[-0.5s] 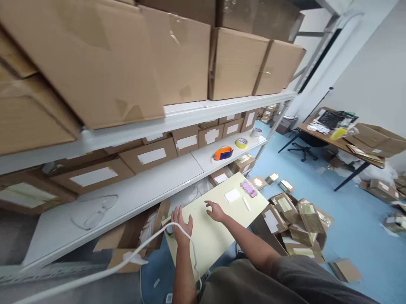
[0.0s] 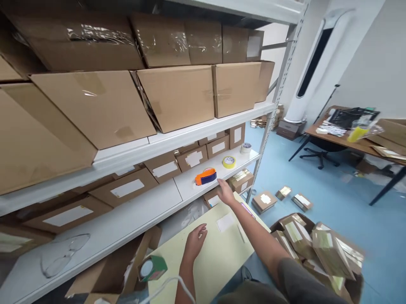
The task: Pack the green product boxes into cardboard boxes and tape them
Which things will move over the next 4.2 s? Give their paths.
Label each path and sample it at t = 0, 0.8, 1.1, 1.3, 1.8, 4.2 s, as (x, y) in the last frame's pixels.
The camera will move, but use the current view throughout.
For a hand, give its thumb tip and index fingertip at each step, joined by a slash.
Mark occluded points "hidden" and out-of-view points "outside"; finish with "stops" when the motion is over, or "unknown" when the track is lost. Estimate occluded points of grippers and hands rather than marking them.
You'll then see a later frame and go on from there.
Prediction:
orange and blue tape dispenser: (206, 177) (213, 206) (217, 235) (221, 248) hidden (230, 246)
left hand: (207, 230)/(207, 225) (202, 244)/(201, 235) (193, 270)/(192, 258) outside/(190, 292) outside unknown
right hand: (218, 191)/(215, 179) (219, 211)/(216, 211) (223, 240)/(221, 241) (227, 254)/(224, 255) unknown

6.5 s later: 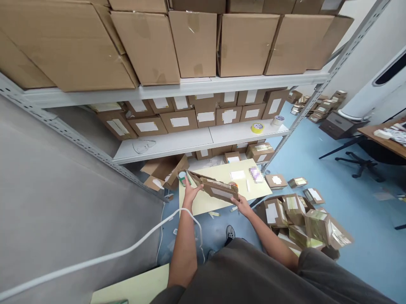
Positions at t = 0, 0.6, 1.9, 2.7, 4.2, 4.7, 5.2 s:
orange and blue tape dispenser: (233, 186) (233, 186) (233, 186) (233, 186) (239, 185) (241, 185) (223, 183)
right hand: (230, 198)/(229, 197) (226, 192)/(224, 181) unknown

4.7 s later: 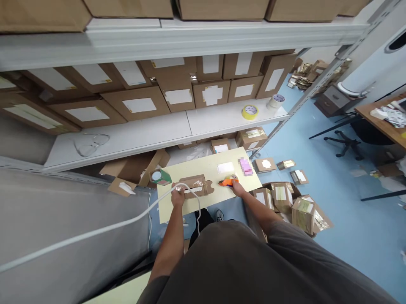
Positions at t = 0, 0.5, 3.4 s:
orange and blue tape dispenser: (228, 182) (205, 185) (195, 187)
small cardboard box with white label: (192, 187) (195, 187) (200, 191)
right hand: (227, 186)/(229, 182) (206, 189)/(208, 185) (198, 191)/(201, 187)

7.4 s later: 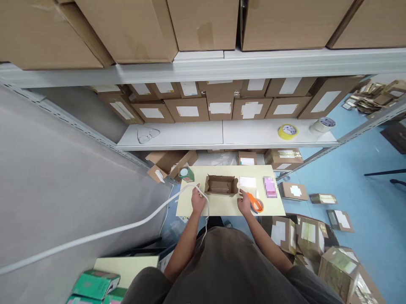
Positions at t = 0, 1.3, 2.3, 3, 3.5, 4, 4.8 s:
small cardboard box with white label: (221, 185) (210, 205) hidden outside outside outside (210, 202)
white packing material: hidden hidden hidden outside outside outside (211, 201)
left hand: (208, 196)/(204, 183) (207, 216)/(209, 214) outside outside outside outside (207, 207)/(209, 204)
right hand: (237, 199)/(238, 188) (216, 199)/(214, 188) outside outside outside outside (222, 200)/(221, 188)

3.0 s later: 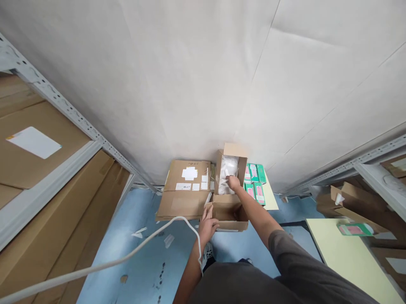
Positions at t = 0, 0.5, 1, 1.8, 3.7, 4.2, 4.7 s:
small cardboard box with white label: (228, 214) (237, 212) (302, 222) (386, 269) (394, 269) (394, 269) outside
green product box: (355, 229) (355, 229) (355, 229) (355, 229) (388, 273) (359, 266) (369, 268)
white packing material: (226, 177) (235, 214) (301, 226) (381, 266) (380, 257) hidden hidden
left hand: (216, 226)/(219, 226) (226, 224)/(229, 224) (283, 227)/(283, 226) (354, 255)/(356, 256) (395, 261)/(400, 254) (359, 256)/(371, 253) unknown
right hand: (228, 182)/(226, 180) (241, 220)/(237, 207) (309, 230)/(308, 218) (392, 283)/(401, 281) (396, 284)/outside (378, 287)/(399, 294) (396, 290)/outside

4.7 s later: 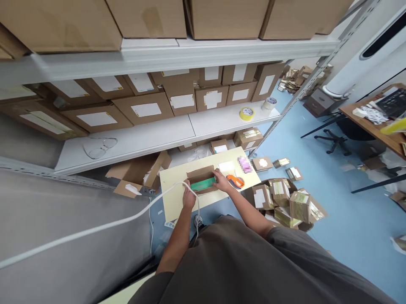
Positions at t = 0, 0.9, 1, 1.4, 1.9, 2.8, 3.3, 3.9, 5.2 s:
small cardboard box with white label: (202, 181) (180, 292) outside outside outside outside outside (193, 261) (203, 184)
green product box: (203, 184) (184, 269) (185, 300) outside outside outside outside (190, 249) (206, 185)
white packing material: hidden hidden hidden hidden outside outside outside (192, 248) (205, 182)
right hand: (212, 184)/(210, 171) (185, 269)/(166, 267) outside outside outside outside outside (206, 243)/(196, 235) (221, 182)/(227, 174)

